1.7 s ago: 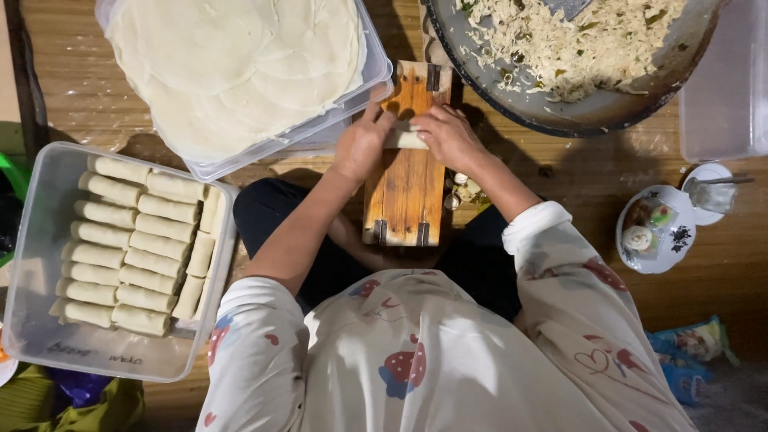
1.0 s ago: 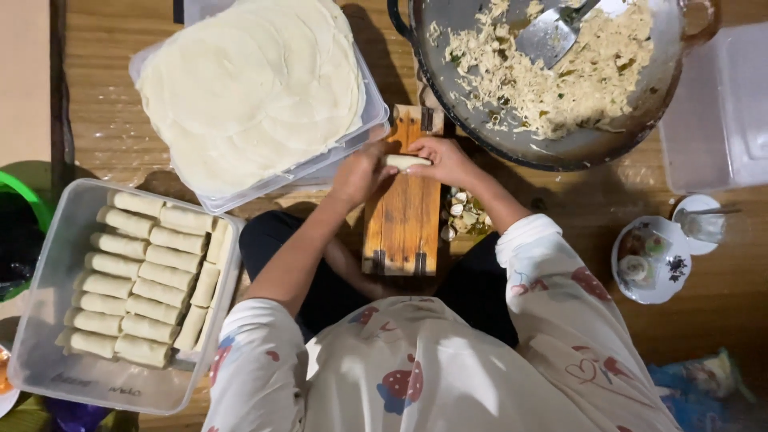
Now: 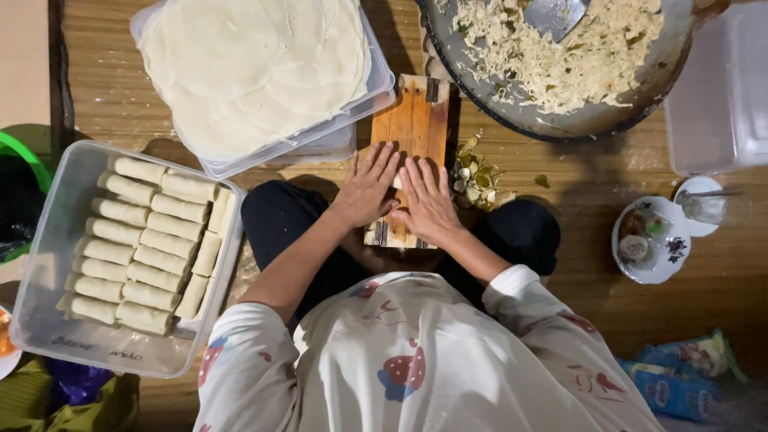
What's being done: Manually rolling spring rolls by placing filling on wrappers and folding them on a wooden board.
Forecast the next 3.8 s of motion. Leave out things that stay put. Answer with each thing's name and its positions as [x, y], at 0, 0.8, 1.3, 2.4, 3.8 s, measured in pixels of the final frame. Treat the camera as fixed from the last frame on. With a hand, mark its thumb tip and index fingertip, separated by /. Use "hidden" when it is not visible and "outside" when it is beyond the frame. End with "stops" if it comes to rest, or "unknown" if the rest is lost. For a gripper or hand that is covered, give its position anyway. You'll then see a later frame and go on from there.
rolled spring roll: [398, 181] [221, 258] [167, 238] hidden hidden
thin spring roll wrapper: hidden hidden hidden [190, 51] [184, 29]
left hand: [395, 204]/[396, 154] [230, 251]/[222, 238] [180, 249]/[164, 232] [189, 37]/outside [169, 29]/[166, 29]
right hand: [392, 208]/[403, 168] [251, 270]/[221, 250] [255, 277]/[241, 252] [208, 38]/[200, 32] [182, 34]/[195, 27]

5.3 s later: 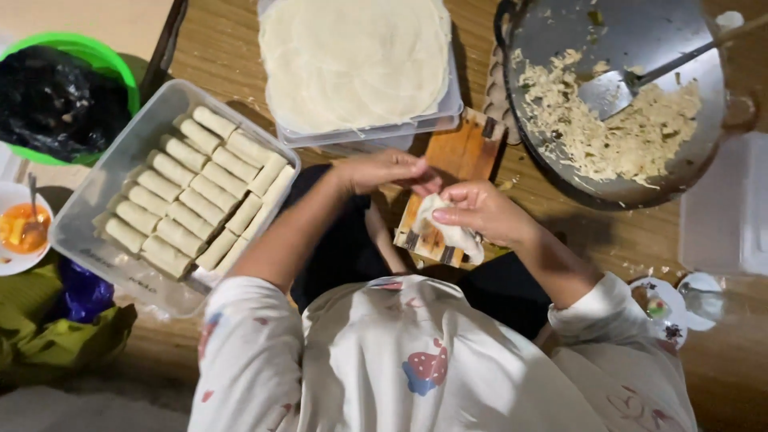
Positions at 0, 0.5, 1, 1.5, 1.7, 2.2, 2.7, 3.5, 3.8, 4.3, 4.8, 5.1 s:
thin spring roll wrapper: [444, 228] [467, 216] [431, 245] [448, 215] [458, 223] [468, 228] [472, 145] [447, 185] stops
left hand: [427, 162]/[439, 179] [385, 158]/[437, 184] [468, 181]/[439, 234] [426, 217]/[423, 206] [436, 222]/[435, 205] [445, 210]/[453, 206] [447, 148]/[460, 143] [419, 213]/[429, 193] [432, 239]/[431, 197] [437, 228]/[440, 189] [441, 212]/[438, 182] [440, 215]/[435, 185]
right hand: [435, 216]/[435, 211] [517, 205]/[512, 206] [470, 198]/[448, 206] [475, 234]/[479, 224] [487, 240]/[497, 232] [509, 241]/[506, 225] [503, 165]/[505, 153] [475, 225]/[468, 207] [471, 238]/[472, 212] [571, 94]/[569, 85] [564, 82]/[556, 74] [550, 85]/[551, 73]

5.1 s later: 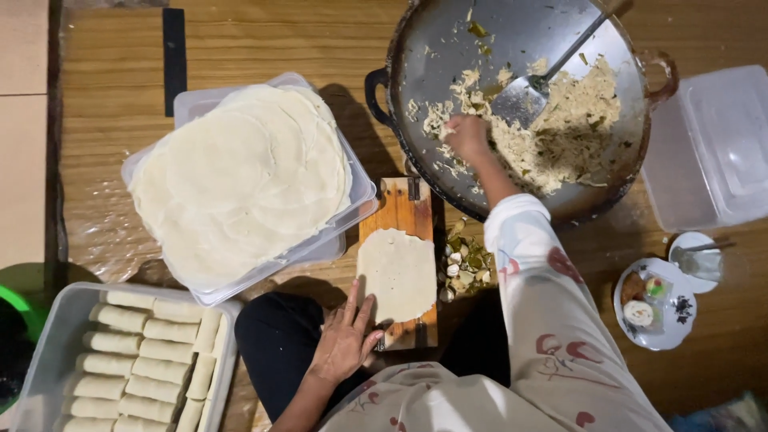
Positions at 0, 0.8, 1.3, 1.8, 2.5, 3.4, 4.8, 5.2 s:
pinch of shredded filling: [449, 132] [410, 272] [389, 314] [392, 317] [393, 317] [387, 316] [393, 315] [393, 315]
left hand: [383, 331]/[368, 297] [372, 328]/[361, 301] [388, 323]/[384, 309] [384, 329]/[385, 314] [383, 325]/[382, 315] [380, 331]/[380, 306] [394, 331]/[385, 323] [388, 329]/[390, 324]
right hand: [450, 140]/[446, 127] [415, 287]/[405, 265] [393, 320]/[392, 308] [401, 322]/[399, 313] [407, 312]/[399, 302] [403, 315]/[399, 312] [403, 339]/[408, 327] [405, 330]/[407, 326]

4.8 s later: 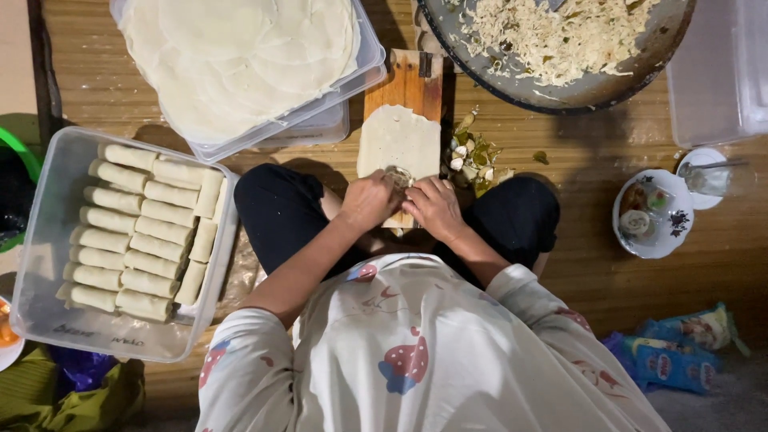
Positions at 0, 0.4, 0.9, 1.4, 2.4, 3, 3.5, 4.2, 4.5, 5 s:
thin spring roll wrapper: [400, 148] [398, 147] [400, 145] [398, 140] [398, 142] [386, 140] [382, 145] [384, 143] stops
left hand: [393, 197]/[384, 189] [387, 192]/[389, 187] [384, 192]/[382, 184] [383, 163]/[380, 161] [413, 202]/[417, 170] [399, 195]/[409, 159] [393, 190]/[401, 166] [382, 180]/[337, 156] [364, 172]/[355, 175] [385, 183]/[381, 178]
right hand: [402, 202]/[407, 191] [404, 194]/[406, 191] [410, 184]/[407, 184] [407, 169]/[411, 153] [416, 186]/[427, 175] [400, 222]/[424, 194] [399, 228]/[423, 190] [398, 184]/[398, 176] [371, 176]/[372, 175] [372, 145]/[383, 134]

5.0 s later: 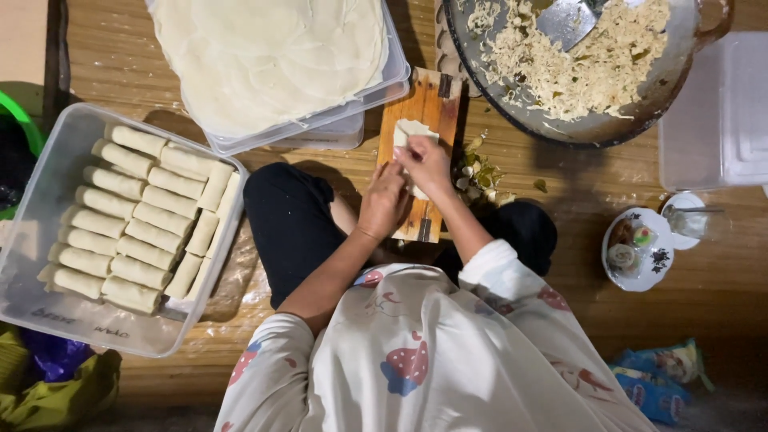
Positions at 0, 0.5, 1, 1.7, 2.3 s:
left hand: [408, 191]/[406, 185] [407, 188]/[405, 182] [420, 197]/[406, 173] [412, 192]/[414, 179] [410, 163]/[409, 157]
right hand: [396, 153]/[406, 143] [401, 151]/[408, 134] [410, 146]/[419, 143] [425, 196]/[425, 183] [431, 168]/[429, 164]

